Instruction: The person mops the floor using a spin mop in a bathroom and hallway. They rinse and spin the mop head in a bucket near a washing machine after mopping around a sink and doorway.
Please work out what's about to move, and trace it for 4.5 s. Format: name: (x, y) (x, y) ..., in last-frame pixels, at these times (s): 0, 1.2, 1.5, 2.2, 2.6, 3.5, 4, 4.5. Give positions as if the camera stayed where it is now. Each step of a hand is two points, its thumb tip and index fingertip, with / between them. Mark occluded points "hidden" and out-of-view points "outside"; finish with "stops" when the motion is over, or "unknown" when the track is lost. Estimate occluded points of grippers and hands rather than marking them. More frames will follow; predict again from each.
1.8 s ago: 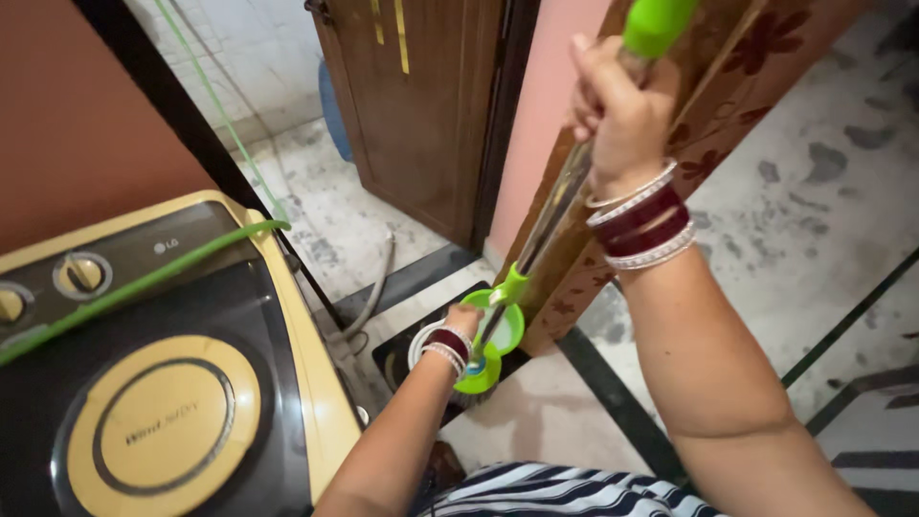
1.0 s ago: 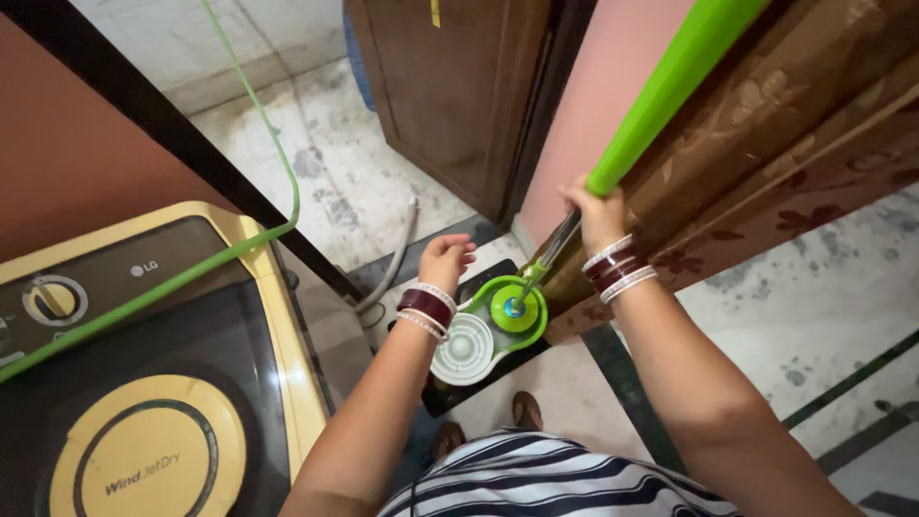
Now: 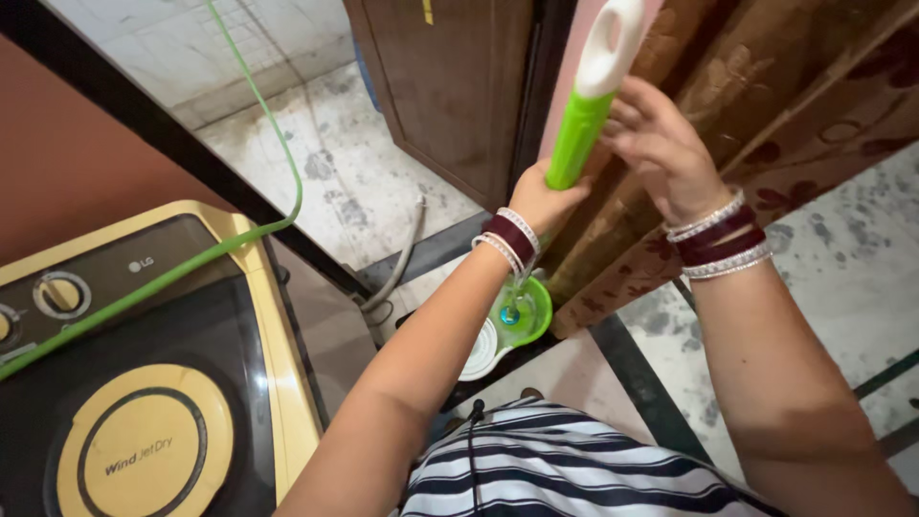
green spin mop: (560, 180) (549, 201) (553, 220) (583, 238) (567, 258) (548, 232) (581, 197) (585, 205)
left hand: (589, 186)/(584, 163) (571, 215)/(567, 201) (574, 220)/(570, 209) (583, 242)/(580, 238) (568, 256)/(568, 250) (545, 264)/(545, 218) (614, 196)/(610, 162) (616, 217)/(612, 197)
right hand: (628, 145)/(612, 89) (523, 177)/(532, 176) (528, 198)/(541, 194) (565, 211)/(576, 214) (550, 233)/(560, 235) (525, 202)/(536, 206) (577, 114)/(584, 123) (582, 153)/(592, 159)

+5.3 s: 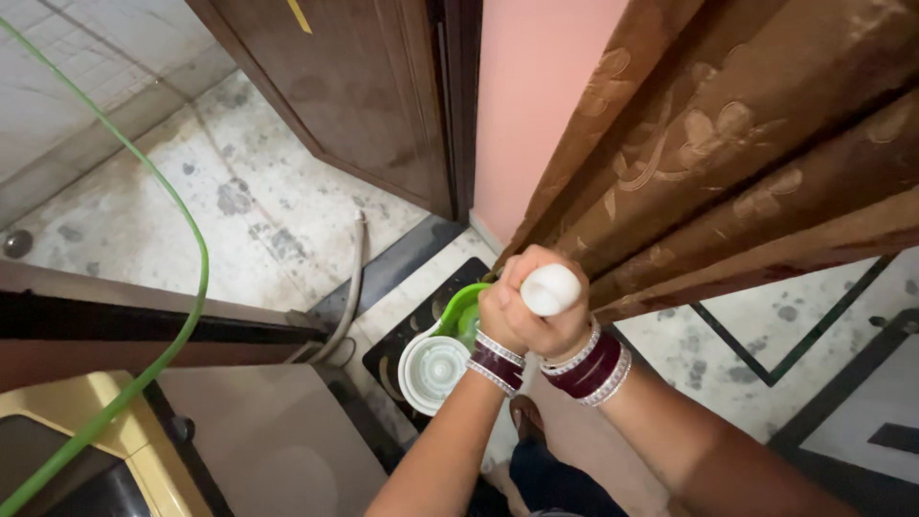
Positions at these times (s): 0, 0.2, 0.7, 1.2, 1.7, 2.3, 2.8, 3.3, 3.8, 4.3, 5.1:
green spin mop: (531, 299) (551, 328) (553, 374) (501, 304) (501, 277) (514, 271) (480, 307) (442, 369) (395, 405) (385, 392) (330, 424)
left hand: (560, 291)/(547, 282) (561, 315)/(551, 305) (567, 359)/(551, 362) (513, 303)/(505, 296) (543, 316)/(521, 286) (441, 359)/(435, 339) (416, 372)/(417, 354) (372, 384)/(380, 364) (344, 397)/(354, 380) (405, 426)/(339, 360) (404, 355)/(383, 317)
right hand: (504, 294)/(517, 296) (527, 328)/(539, 325) (546, 389)/(560, 385) (490, 318)/(501, 294) (489, 349)/(495, 307) (494, 269)/(513, 270) (451, 260)/(484, 231) (405, 288)/(448, 270) (353, 382)/(402, 365) (378, 395)/(400, 371) (136, 476)/(202, 485)

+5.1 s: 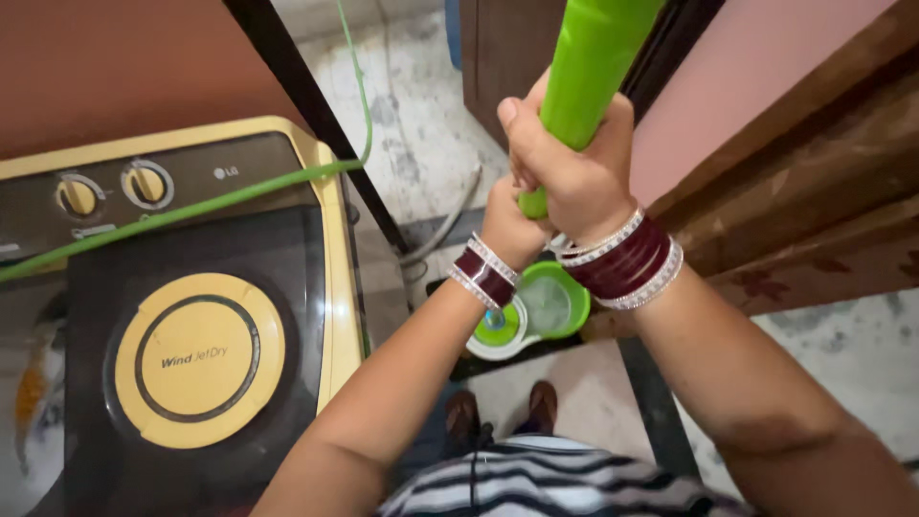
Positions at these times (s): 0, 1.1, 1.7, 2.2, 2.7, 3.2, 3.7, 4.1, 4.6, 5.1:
green spin mop: (536, 201) (517, 272) (552, 224) (509, 287) (551, 219) (551, 257) (514, 263) (315, 371) outside outside
left hand: (574, 207)/(568, 176) (529, 283)/(519, 241) (591, 231)/(588, 175) (526, 306)/(528, 280) (578, 224)/(557, 215) (488, 287)/(474, 263) (490, 312)/(490, 311) (375, 410)/(395, 412) outside outside
right hand: (505, 108)/(523, 141) (491, 268)/(501, 265) (521, 164)/(539, 177) (502, 319)/(520, 275) (494, 292)/(507, 275) (517, 280)/(527, 286) (504, 305)/(511, 288) outside outside outside

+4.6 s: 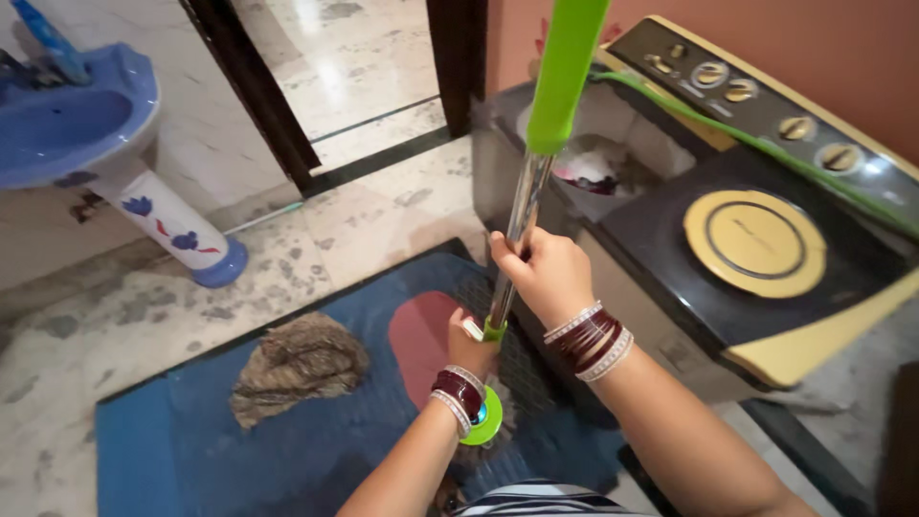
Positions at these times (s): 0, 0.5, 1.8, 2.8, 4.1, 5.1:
green spin mop: (520, 223) (409, 205) (227, 146) (183, 203) (125, 208) outside
left hand: (503, 336)/(461, 309) (398, 280)/(384, 267) (224, 252)/(223, 251) (213, 211)/(208, 211) (165, 234)/(154, 231) (41, 256)/(33, 257)
right hand: (494, 242)/(511, 257) (368, 192)/(404, 212) outside (193, 160)/(202, 176) (177, 164)/(192, 174) (37, 274)/(53, 279)

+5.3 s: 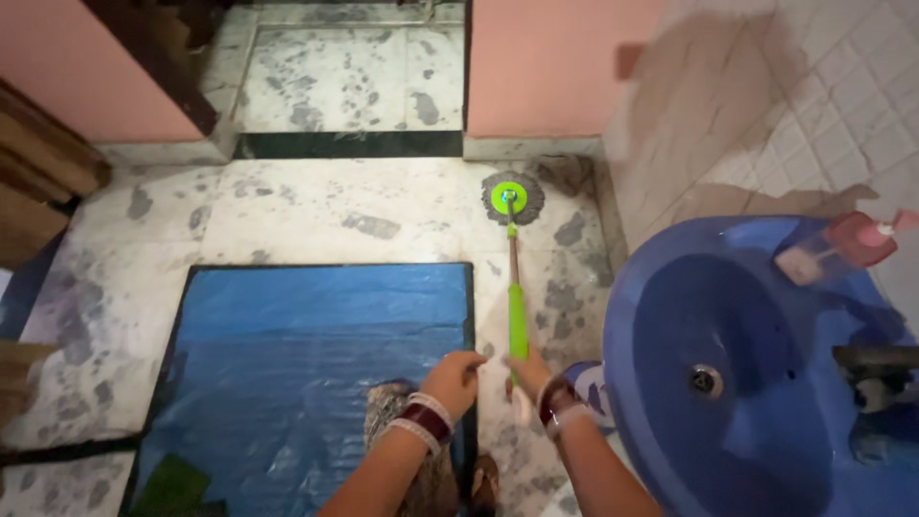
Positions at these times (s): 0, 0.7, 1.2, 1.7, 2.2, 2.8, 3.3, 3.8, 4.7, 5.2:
green spin mop: (515, 287) (490, 273) (400, 324) (325, 341) (396, 325) (546, 345) (556, 256) (566, 285) outside outside
left hand: (473, 371)/(481, 358) (456, 391)/(470, 374) (371, 408)/(372, 397) (354, 392)/(360, 395) (459, 372)/(430, 357) (570, 419)/(550, 385) (430, 350)/(431, 343) (437, 388)/(441, 387) outside outside
right hand: (506, 358)/(509, 350) (509, 346)/(510, 328) (380, 420)/(398, 387) (334, 439)/(351, 393) (437, 401)/(440, 391) (541, 429)/(539, 421) (525, 296)/(529, 297) (548, 339)/(551, 337) outside outside

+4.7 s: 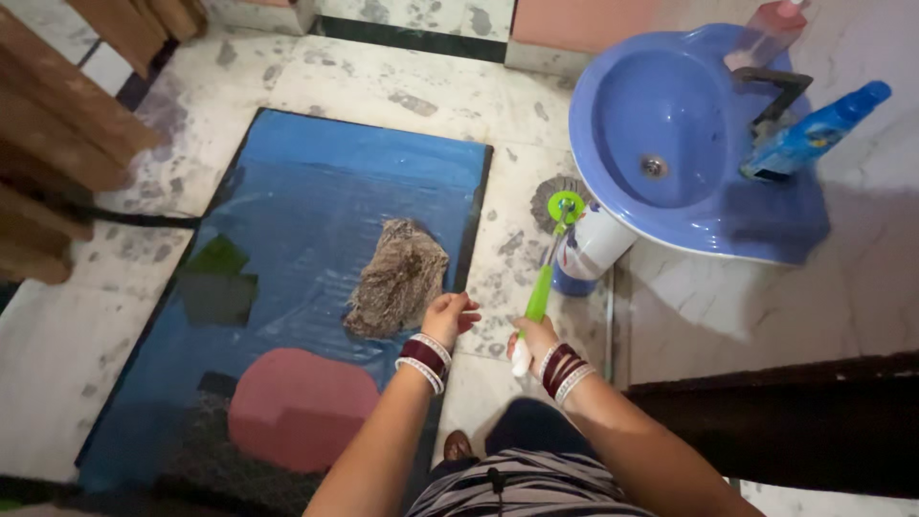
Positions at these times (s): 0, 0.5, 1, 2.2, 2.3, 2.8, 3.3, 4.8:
green spin mop: (546, 270) (599, 377) (640, 430) (541, 289) (549, 309) (634, 421) outside outside
left hand: (463, 294)/(468, 303) (568, 392)/(569, 393) (631, 437)/(619, 434) (522, 386)/(520, 378) (549, 397)/(538, 372) (678, 470)/(673, 441) outside outside
right hand: (514, 322)/(519, 321) (608, 469)/(603, 439) (682, 505)/(670, 494) (559, 374)/(552, 342) (582, 410)/(574, 370) outside/(695, 488) outside outside

